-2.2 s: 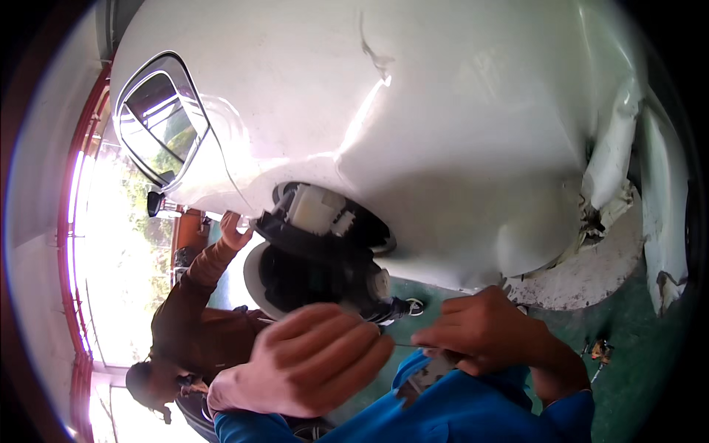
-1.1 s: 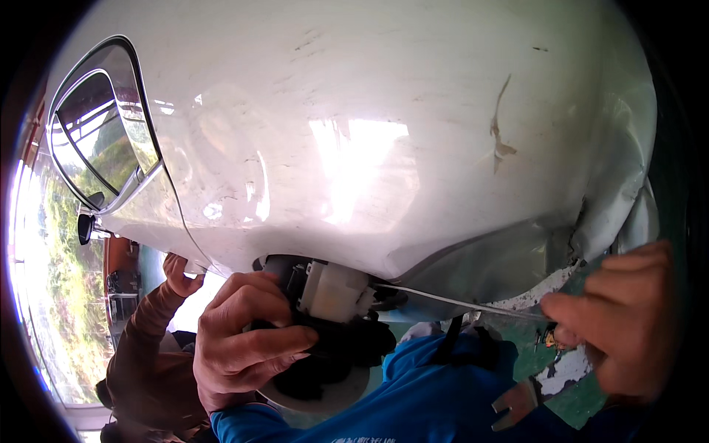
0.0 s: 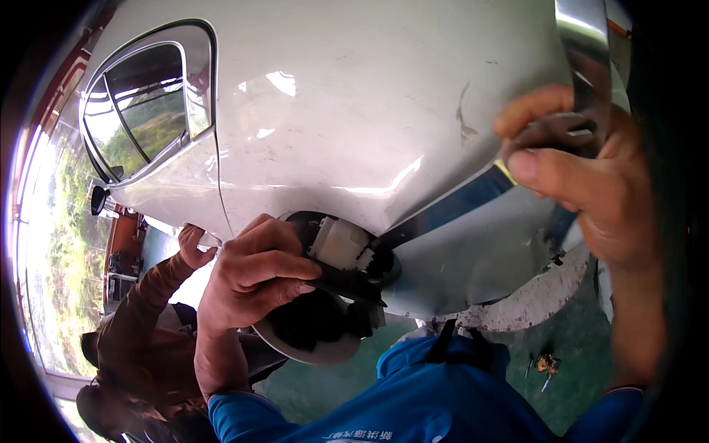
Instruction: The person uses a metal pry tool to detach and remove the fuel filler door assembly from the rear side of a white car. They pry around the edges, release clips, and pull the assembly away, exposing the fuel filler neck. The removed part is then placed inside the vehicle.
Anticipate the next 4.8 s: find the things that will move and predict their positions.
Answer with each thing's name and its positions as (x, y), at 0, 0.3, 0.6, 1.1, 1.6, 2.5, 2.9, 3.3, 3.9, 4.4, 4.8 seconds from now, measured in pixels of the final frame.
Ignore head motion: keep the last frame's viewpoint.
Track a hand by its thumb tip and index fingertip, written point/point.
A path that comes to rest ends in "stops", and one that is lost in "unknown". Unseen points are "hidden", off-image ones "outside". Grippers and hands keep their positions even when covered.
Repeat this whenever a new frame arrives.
metal pry tool with narrow fork: (476, 194) (472, 199) (482, 205) (475, 243) (490, 236) (475, 232) (466, 204) (477, 192) (474, 233) (474, 230) (469, 222)
metal pry tool with wide bent fork: (587, 122) (541, 192) (540, 200) (513, 233) (512, 240) (508, 240) (513, 212) (515, 203) (509, 257) (507, 253) (507, 241)
left hand: (312, 296)/(314, 274) (311, 290)/(314, 270) (313, 294)/(314, 270) (317, 301)/(323, 282) (316, 305)/(324, 283) (307, 314)/(311, 291) (308, 310)/(314, 289) (306, 306)/(310, 283) (302, 307)/(304, 284) stops
right hand: (523, 167)/(504, 138) (510, 150)/(481, 150) (558, 146)/(502, 138) (596, 230)/(544, 209) (593, 200)/(553, 191) (582, 200)/(525, 201) (562, 151)/(498, 174) (546, 136)/(483, 174) (576, 206)/(521, 199) (566, 200)/(522, 197) (561, 169)/(510, 182)

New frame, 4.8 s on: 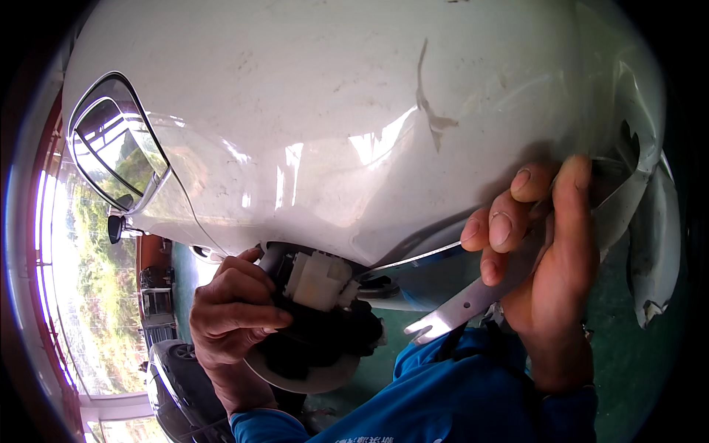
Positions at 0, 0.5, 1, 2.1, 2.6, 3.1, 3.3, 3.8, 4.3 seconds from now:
fuel filler door assembly: (309, 315) (308, 315) (306, 316) (323, 326) stops
metal pry tool with narrow fork: (463, 244) (455, 238) (454, 208) (504, 248) (383, 343) stops
metal pry tool with wide bent fork: (515, 268) (519, 248) (520, 237) (294, 218) (320, 296) (365, 381) (369, 347) (399, 314) (453, 243)
left hand: (288, 342)/(286, 320) (287, 344)/(284, 320) (285, 342)/(285, 321) (356, 277)/(369, 260) (404, 337)/(401, 279) (412, 333)/(413, 321) (428, 334)/(413, 315) (444, 312)/(412, 312) (490, 287)/(448, 277)
right hand: (589, 158)/(517, 185) (563, 116)/(482, 175) (510, 61)/(425, 219) (464, 293)/(459, 266) (370, 353)/(365, 319) stops

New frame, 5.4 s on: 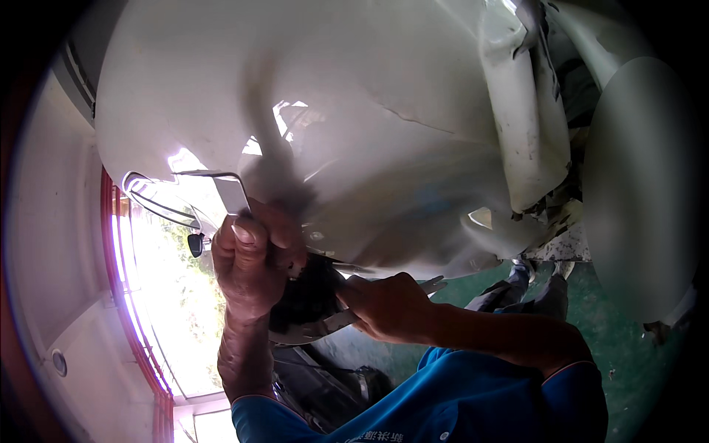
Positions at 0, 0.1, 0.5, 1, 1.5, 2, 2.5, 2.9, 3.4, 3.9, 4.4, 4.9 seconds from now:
metal pry tool with narrow fork: (366, 311) (366, 311) (380, 297) (385, 284) (379, 279) (403, 291) (460, 301) (447, 292) (420, 257) (393, 247) (406, 238) (427, 194)
metal pry tool with wide bent fork: (237, 205) (239, 202) (339, 242) (338, 203) (331, 197) (313, 204) (307, 205) (308, 195) (319, 191) (335, 218) (337, 219) (284, 190)
left hand: (236, 224)/(284, 240) (235, 224)/(284, 240) (352, 253)/(341, 254) (352, 212)/(354, 223) (339, 198)/(345, 223) (319, 198)/(328, 226) (307, 190)/(321, 224) (305, 187)/(338, 203) (314, 202)/(350, 196) (334, 228)/(360, 228) (347, 213)/(367, 216) (290, 183)/(320, 206)
right hand: (349, 316)/(351, 293) (351, 318)/(352, 294) (353, 313)/(346, 290) (363, 303)/(350, 279) (361, 301)/(351, 275) (385, 307)/(381, 281) (436, 315)/(446, 301) (427, 308)/(431, 292) (390, 260)/(393, 232) (332, 211)/(350, 217) (341, 195)/(351, 209) (355, 211)/(376, 205)

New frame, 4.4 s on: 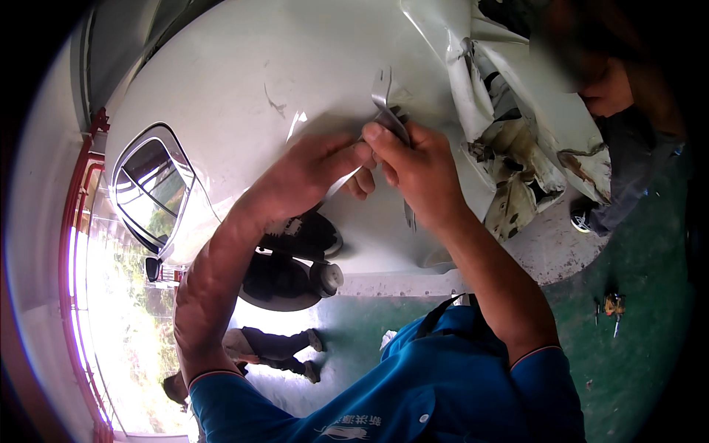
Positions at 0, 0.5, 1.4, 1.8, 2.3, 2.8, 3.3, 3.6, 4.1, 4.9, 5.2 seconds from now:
metal pry tool with narrow fork: (404, 166) (416, 141) (358, 247) (348, 248) (343, 250) (343, 249) (342, 253) (342, 250) (338, 257) stops
metal pry tool with wide bent fork: (354, 161) (322, 134) (325, 133) (326, 132) (328, 130) (326, 130) (324, 129) (326, 128) (325, 128) (315, 128) (329, 129)
left hand: (369, 145)/(371, 170) (334, 124)/(340, 156) (331, 122)/(341, 155) (331, 123)/(341, 155) (334, 124)/(344, 156) (334, 121)/(344, 151) (331, 123)/(341, 151) (332, 124)/(342, 152) (326, 120)/(343, 145) (315, 118)/(336, 145) (330, 124)/(346, 151)
right hand: (370, 129)/(367, 151) (374, 145)/(380, 159) (343, 253)/(356, 252) (335, 253)/(349, 257) (333, 258)/(337, 261) (334, 254)/(338, 262) (331, 259)/(334, 264) (332, 254)/(334, 266) (325, 256)/(324, 271) (324, 260)/(320, 272) (324, 262)/(323, 272)

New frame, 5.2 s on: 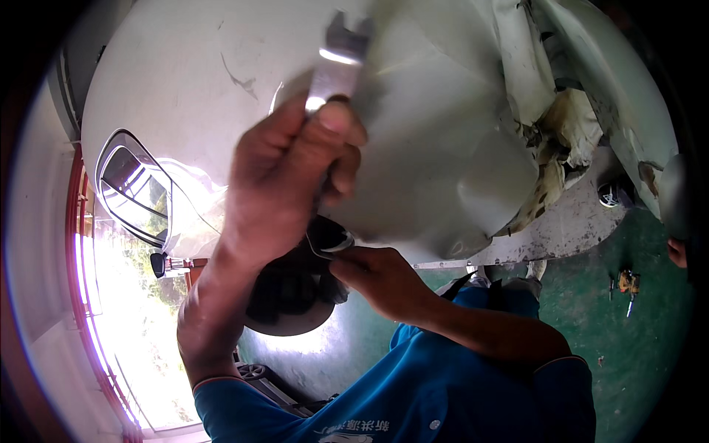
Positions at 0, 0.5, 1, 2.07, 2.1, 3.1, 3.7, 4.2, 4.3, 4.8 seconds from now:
fuel filler door assembly: (294, 278) (294, 278) (288, 279) (286, 266) stops
metal pry tool with narrow fork: (349, 262) (352, 261) (364, 284) (345, 169) (340, 173) (285, 185) (258, 188) (222, 167) (215, 168) (235, 164)
metal pry tool with wide bent fork: (327, 105) (171, 231) (226, 266) (233, 253) (232, 250) (228, 233) (233, 235) (238, 238) (238, 238) (231, 241)
left hand: (328, 98)/(354, 135) (201, 232)/(193, 221) (243, 265)/(234, 259) (249, 257)/(241, 246) (249, 255)/(241, 245) (243, 239)/(243, 234) (245, 244)/(245, 232) (249, 246)/(243, 243) stops
right hand: (335, 267)/(334, 273) (343, 280)/(339, 252) (365, 302)/(342, 271) (393, 60)/(357, 120) (393, 44)/(354, 111) (299, 95)/(277, 176) (255, 163)/(271, 199) (216, 182)/(241, 192) (207, 188)/(233, 193) (233, 171)/(242, 179)

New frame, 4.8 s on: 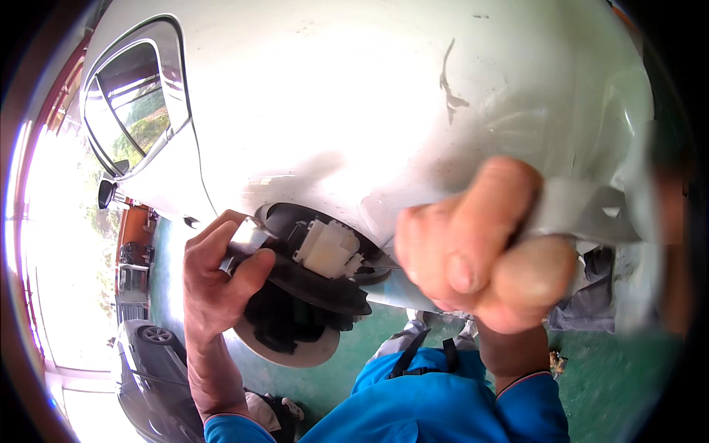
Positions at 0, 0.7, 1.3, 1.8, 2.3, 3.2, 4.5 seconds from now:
metal pry tool with narrow fork: (487, 235) (485, 244) (490, 181) (515, 253) (510, 280) (390, 340) (369, 313)
metal pry tool with wide bent fork: (246, 238) (234, 244) (235, 241) (239, 246) (236, 243) (403, 357) (370, 317)
left hand: (269, 256)/(255, 244) (263, 258)/(250, 246) (264, 256)/(252, 246) (266, 256)/(254, 246) (259, 256)/(250, 247) (243, 310)/(220, 258) (248, 244)/(268, 208)
right hand: (517, 262)/(471, 250) (576, 213)/(546, 193) (537, 98)/(452, 154) (538, 259)/(466, 280) (589, 260)/(531, 293) (380, 358)/(378, 343) (354, 304)/(361, 298)

